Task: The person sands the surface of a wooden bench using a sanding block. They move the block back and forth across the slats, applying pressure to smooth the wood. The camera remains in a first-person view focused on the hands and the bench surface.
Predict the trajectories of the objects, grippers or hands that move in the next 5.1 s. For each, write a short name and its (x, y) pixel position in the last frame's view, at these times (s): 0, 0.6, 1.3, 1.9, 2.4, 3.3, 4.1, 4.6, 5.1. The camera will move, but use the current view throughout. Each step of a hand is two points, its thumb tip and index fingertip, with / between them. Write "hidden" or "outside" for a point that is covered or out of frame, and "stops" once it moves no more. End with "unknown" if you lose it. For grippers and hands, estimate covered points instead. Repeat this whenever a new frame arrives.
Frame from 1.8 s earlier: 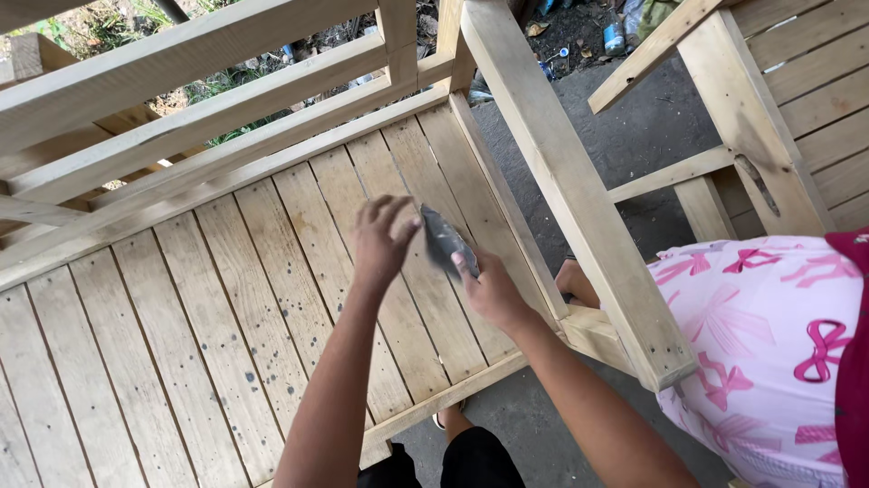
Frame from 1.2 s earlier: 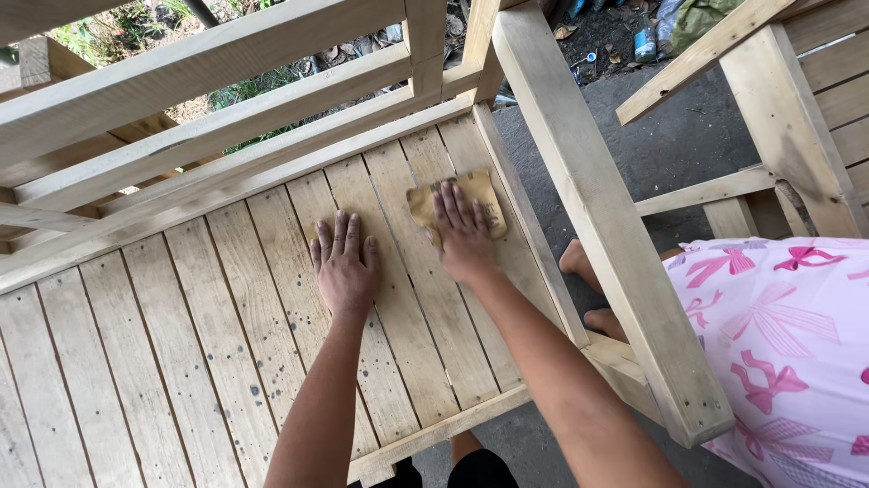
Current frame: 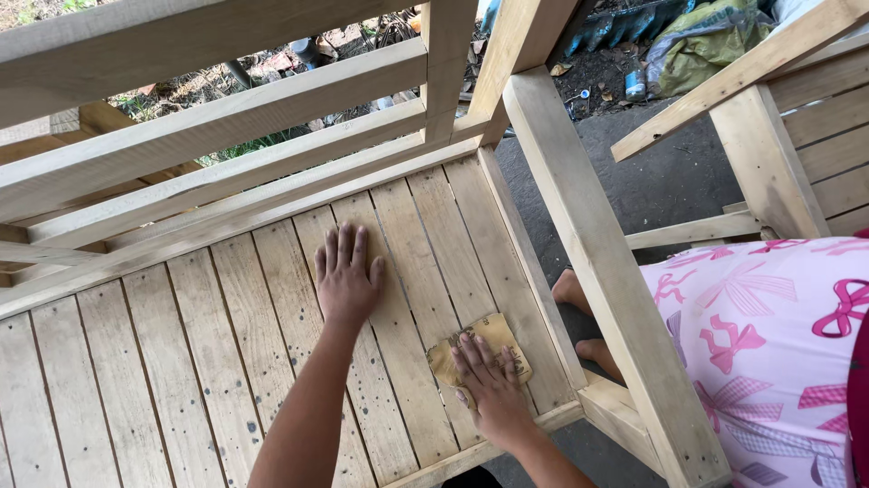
tan and grey sandpaper sheet: (478, 355) (459, 285) (457, 202) (466, 262) (460, 270) (463, 271) (454, 250) (471, 259) (475, 236)
left hand: (378, 253)/(359, 220) (372, 239)/(363, 214) (375, 242)/(366, 218) (375, 240)/(366, 216) (376, 235)/(367, 210) (381, 229)/(371, 204) stops
right hand: (456, 385)/(455, 345) (430, 301)/(427, 264) (430, 233)/(439, 201) (434, 261)/(441, 223) (428, 273)/(430, 234) (430, 277)/(428, 238) (423, 253)/(425, 217) (439, 261)/(441, 224) (452, 246)/(451, 213)

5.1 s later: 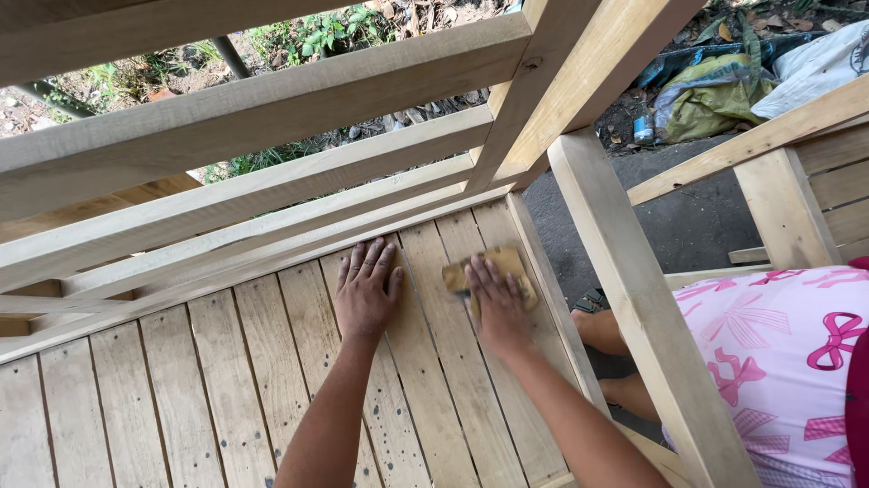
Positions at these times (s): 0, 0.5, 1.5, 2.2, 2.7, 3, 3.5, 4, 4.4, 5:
tan and grey sandpaper sheet: (490, 279) (495, 258) (490, 235) (487, 222) (487, 227) (502, 259) (540, 374) (485, 235) (488, 231) (490, 222)
left hand: (398, 268)/(388, 243) (397, 268)/(388, 242) (396, 267)/(388, 242) (395, 266)/(387, 241) (395, 268)/(387, 242) (392, 268)/(385, 242) (389, 262)/(381, 237) (396, 288)/(375, 259) (398, 284)/(378, 256) (402, 282)/(380, 255)
right hand: (467, 289)/(467, 255) (473, 282)/(474, 247) (470, 263)/(464, 236) (477, 254)/(477, 223) (484, 257)/(482, 225) (481, 282)/(482, 251) (532, 394)/(539, 363) (473, 245)/(483, 215) (472, 233)/(483, 203) (476, 231)/(485, 201)

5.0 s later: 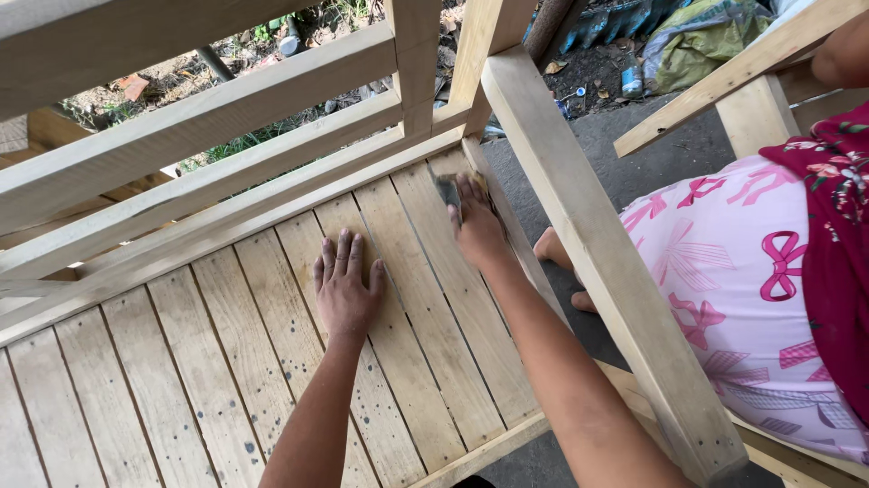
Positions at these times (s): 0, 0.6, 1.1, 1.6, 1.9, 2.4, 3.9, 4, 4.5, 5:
tan and grey sandpaper sheet: (463, 194) (449, 173) (491, 263) (491, 312) (512, 338) (499, 330) (429, 179) (452, 200) (475, 215) (495, 253)
left hand: (378, 263)/(355, 237) (378, 266)/(356, 239) (376, 259)/(355, 233) (376, 256)/(353, 230) (377, 255)/(355, 226) (378, 250)/(357, 222) (446, 195)/(440, 174) (469, 207)/(469, 180) (502, 231)/(517, 214) (518, 289)/(529, 272)
right hand: (449, 205)/(457, 172) (436, 187)/(435, 157) (479, 278)/(480, 245) (475, 317)/(475, 284) (494, 344)/(496, 311) (497, 363)/(488, 319) (519, 364)/(550, 350) (533, 366)/(561, 353) (571, 401)/(600, 384) (566, 395)/(589, 374)

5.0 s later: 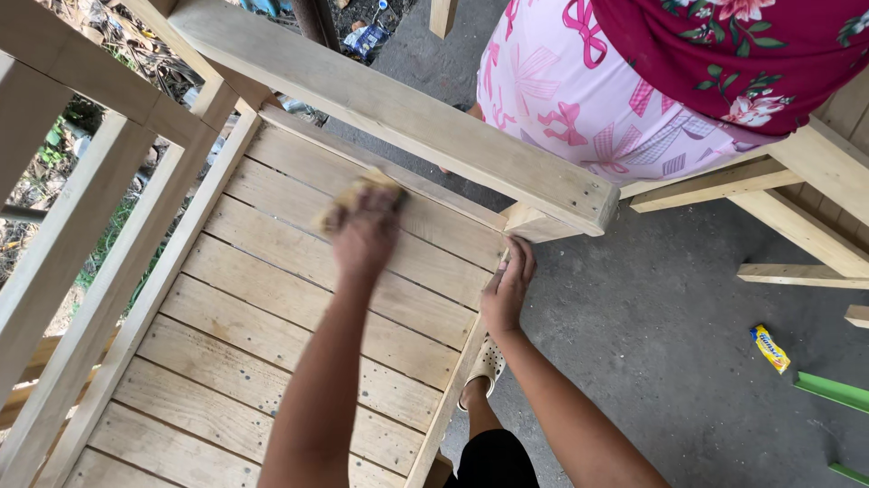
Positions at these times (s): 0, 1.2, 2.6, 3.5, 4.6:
tan and grey sandpaper sheet: (363, 202) (324, 202) (454, 243) (452, 254) (398, 257)
left hand: (403, 215)/(404, 195) (368, 206)/(357, 182) (477, 280)/(478, 257) (480, 287)/(480, 268) (420, 276)/(416, 239)
right hand: (502, 266)/(505, 237) (492, 265)/(504, 235) (502, 258)/(510, 232) (504, 257)/(513, 232) (474, 262)/(473, 236)

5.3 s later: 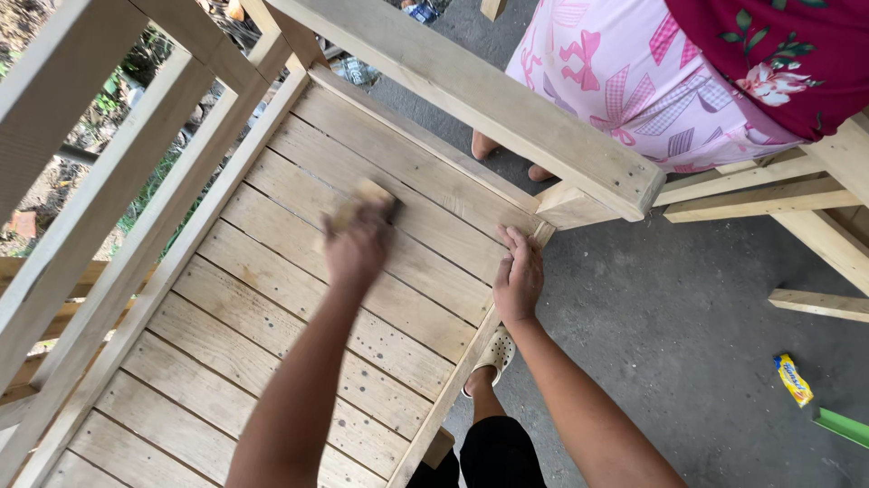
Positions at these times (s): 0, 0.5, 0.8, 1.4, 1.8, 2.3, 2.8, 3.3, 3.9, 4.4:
tan and grey sandpaper sheet: (361, 213) (376, 199) (458, 261) (331, 225) (357, 244) (459, 266) (454, 248) (447, 253) (406, 229) (380, 205)
left hand: (394, 233)/(395, 205) (412, 215)/(415, 192) (480, 276)/(485, 248) (373, 225)/(361, 205) (391, 249)/(382, 228) (453, 265)/(456, 270) (294, 258)/(279, 255) (307, 263)/(293, 259) (306, 245)/(290, 240) (287, 240)/(266, 234)
right hand: (508, 255)/(509, 228) (513, 259)/(512, 233) (507, 262)/(506, 230) (458, 219)/(437, 207) (454, 217)/(430, 207) (516, 227)/(453, 217) (441, 274)/(419, 238) (420, 280)/(397, 246) (388, 259)/(365, 228) (353, 228)/(335, 199)

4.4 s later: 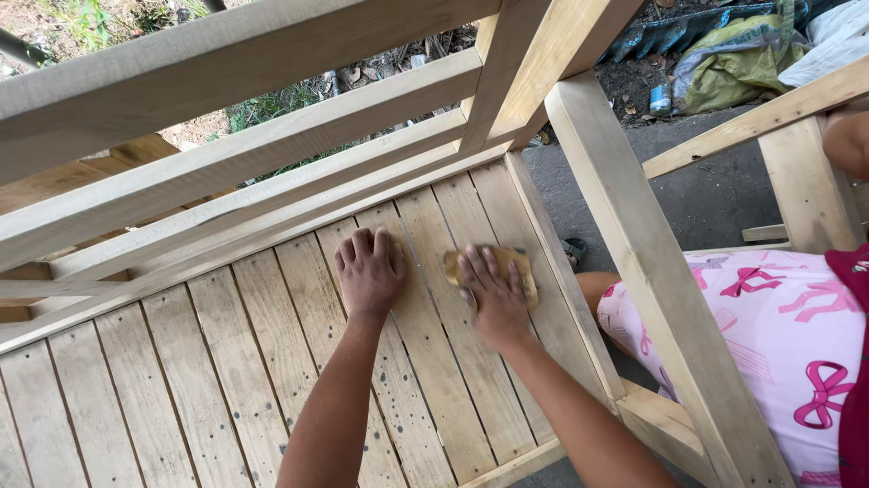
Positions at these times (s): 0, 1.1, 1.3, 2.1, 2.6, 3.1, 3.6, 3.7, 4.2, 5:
tan and grey sandpaper sheet: (492, 275) (475, 210) (490, 278) (492, 279) (493, 290) (516, 325) (506, 278) (501, 259) (488, 222) (478, 289)
left hand: (395, 249)/(382, 232) (397, 250)/(383, 234) (397, 249)/(383, 234) (397, 251)/(384, 235) (398, 252)/(386, 236) (402, 253)/(389, 237) (401, 252)/(388, 235) (402, 253)/(389, 237) (401, 251)/(388, 236) (400, 245)/(384, 214)
right hand: (456, 279)/(457, 243) (448, 232)/(450, 197) (456, 274)/(456, 232) (461, 288)/(460, 252) (461, 298)/(461, 262) (479, 311)/(482, 273) (479, 274)/(482, 243) (474, 257)/(478, 226) (462, 237)/(464, 206) (444, 305)/(447, 265)

